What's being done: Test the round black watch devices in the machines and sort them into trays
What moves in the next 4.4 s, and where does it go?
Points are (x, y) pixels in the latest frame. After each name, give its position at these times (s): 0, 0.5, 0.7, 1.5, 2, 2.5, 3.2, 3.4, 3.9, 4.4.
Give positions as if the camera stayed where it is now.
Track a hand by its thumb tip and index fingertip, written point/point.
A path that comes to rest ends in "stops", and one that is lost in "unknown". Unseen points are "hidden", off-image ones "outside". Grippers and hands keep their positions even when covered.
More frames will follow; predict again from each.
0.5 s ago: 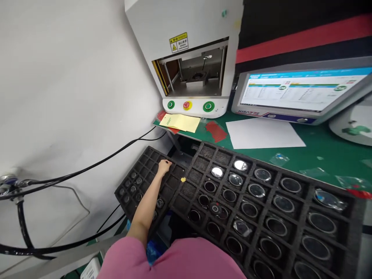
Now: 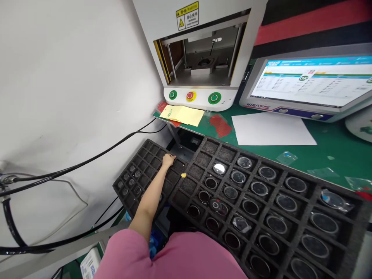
round black watch: (171, 157) (202, 163) (244, 182) (292, 233) (290, 233) (291, 235) (270, 217) (265, 211) (274, 210) (293, 219)
small red sticker: hidden (332, 227) (328, 228) (309, 248) (309, 247) (309, 250) (271, 205) (270, 204) hidden hidden
left hand: (176, 154)/(174, 154) (202, 155)/(209, 152) (248, 197)/(256, 170) (304, 276)/(327, 217) (293, 266)/(323, 218) (293, 269)/(328, 219) (266, 207)/(282, 225) (282, 218)/(280, 224) (279, 214)/(281, 223) (290, 222)/(306, 217)

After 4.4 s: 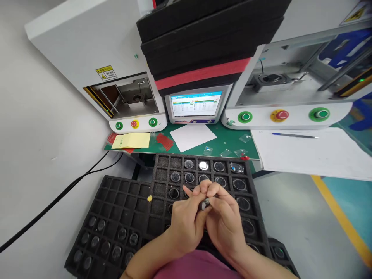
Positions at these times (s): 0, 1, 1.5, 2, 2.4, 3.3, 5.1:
round black watch: (205, 204) (205, 215) (213, 250) (220, 249) (246, 205) (234, 203) (209, 136)
round black watch: (186, 214) (186, 214) (186, 214) (186, 214) (186, 214) (188, 210) (186, 137)
left hand: (207, 207)/(214, 197) (196, 194)/(207, 206) (204, 238)/(210, 244) (196, 216)/(215, 231) (187, 223)/(185, 209) (184, 213)/(188, 207) unknown
right hand: (207, 195)/(209, 200) (200, 229)/(215, 203) unknown

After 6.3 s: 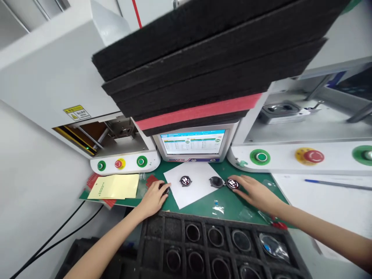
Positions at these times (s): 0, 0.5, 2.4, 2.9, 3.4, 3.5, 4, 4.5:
round black watch: (216, 182) (217, 181) (290, 102) (289, 104) (274, 107) stops
round black watch: (185, 181) (188, 179) hidden hidden (123, 127) (120, 133) stops
round black watch: (165, 188) (164, 188) (164, 188) (164, 188) (164, 188) (164, 188) (164, 188) (155, 188)
left hand: (166, 192)/(172, 184) (190, 187)/(187, 181) unknown
right hand: (232, 186)/(227, 179) (213, 184)/(211, 173) (288, 91)/(288, 96) (284, 87)/(284, 88) (267, 98)/(267, 93) (238, 132)/(240, 129) (188, 167)/(192, 163) (187, 169)/(190, 165)

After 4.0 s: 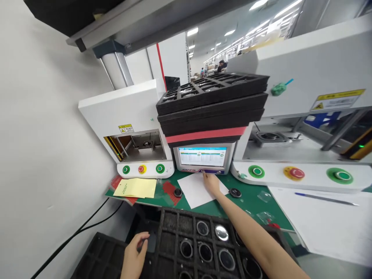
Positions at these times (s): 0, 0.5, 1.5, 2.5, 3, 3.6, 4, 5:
round black watch: (178, 192) (170, 193) outside outside outside (169, 265) (171, 273) outside
clear film with blue tab: (226, 212) (226, 212) (226, 212) (226, 212) (226, 212) (226, 212) (225, 224) (218, 271)
left hand: (144, 241)/(148, 239) (183, 199)/(179, 193) outside outside outside (172, 249)/(175, 248) (179, 267)/(176, 269) outside/(226, 276)
right hand: (200, 177)/(203, 175) (199, 179)/(202, 177) outside outside outside (229, 206)/(232, 197) (218, 196)/(219, 189) outside/(241, 258)

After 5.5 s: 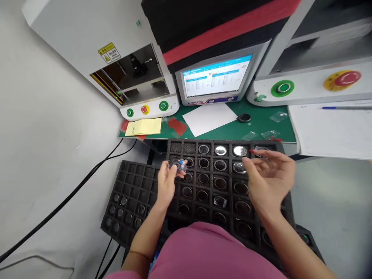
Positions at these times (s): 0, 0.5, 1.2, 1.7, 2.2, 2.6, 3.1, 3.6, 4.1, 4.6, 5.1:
round black watch: (177, 166) (178, 162) (189, 149) (188, 148) (188, 148) (186, 151) (188, 149) stops
round black watch: (245, 118) (245, 118) (245, 118) (256, 104) (214, 157) (238, 173) (247, 174) (235, 184) (230, 190) (234, 193) (237, 196)
small red sticker: (252, 151) (227, 169) hidden hidden (212, 134) (243, 150) (252, 159) (236, 162) (248, 170) (261, 180) (257, 176)
left hand: (178, 163)/(178, 167) (179, 161)/(176, 160) (191, 151)/(193, 151) (174, 166)/(176, 168) (194, 166)/(209, 167) (195, 153)/(195, 155) (190, 152)/(188, 148) (226, 183)/(238, 186) (234, 195)/(233, 188) (232, 197)/(235, 188) (231, 198)/(237, 190)
right hand: (243, 158)/(264, 156) (221, 174)/(228, 173) (224, 173)/(228, 168) (238, 105)/(247, 99) (213, 156)/(228, 123) (237, 178)/(268, 148) (249, 177)/(279, 158) (245, 194)/(266, 157) (254, 199)/(304, 187) (253, 201)/(295, 190) (255, 200)/(285, 194)

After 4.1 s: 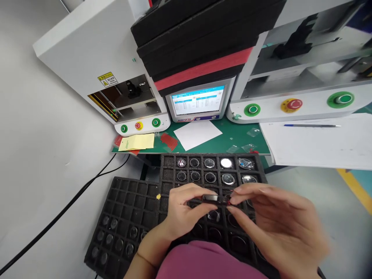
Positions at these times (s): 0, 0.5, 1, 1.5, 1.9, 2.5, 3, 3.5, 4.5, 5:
round black watch: (214, 199) (218, 202) (219, 204) (221, 205) (219, 203) (218, 196) (178, 174) (173, 178) (187, 182) (186, 184)
small red sticker: (227, 181) (238, 189) (234, 186) (235, 189) (235, 194) (235, 186) hidden hidden hidden hidden
left hand: (220, 204)/(218, 199) (218, 207)/(220, 198) (217, 208)/(221, 200) (219, 209)/(221, 201) (218, 208)/(219, 199) (217, 201)/(219, 196) (180, 174)/(177, 173) (178, 178)/(173, 177) (195, 182)/(192, 183) (194, 183)/(190, 183)
right hand: (235, 207)/(262, 192) (236, 210)/(260, 195) (237, 208)/(250, 198) (239, 207)/(253, 201) (237, 206)/(249, 199) (236, 199)/(268, 186) (250, 149)/(258, 137) (230, 144)/(226, 138) (232, 147)/(231, 136) (214, 142)/(217, 136)

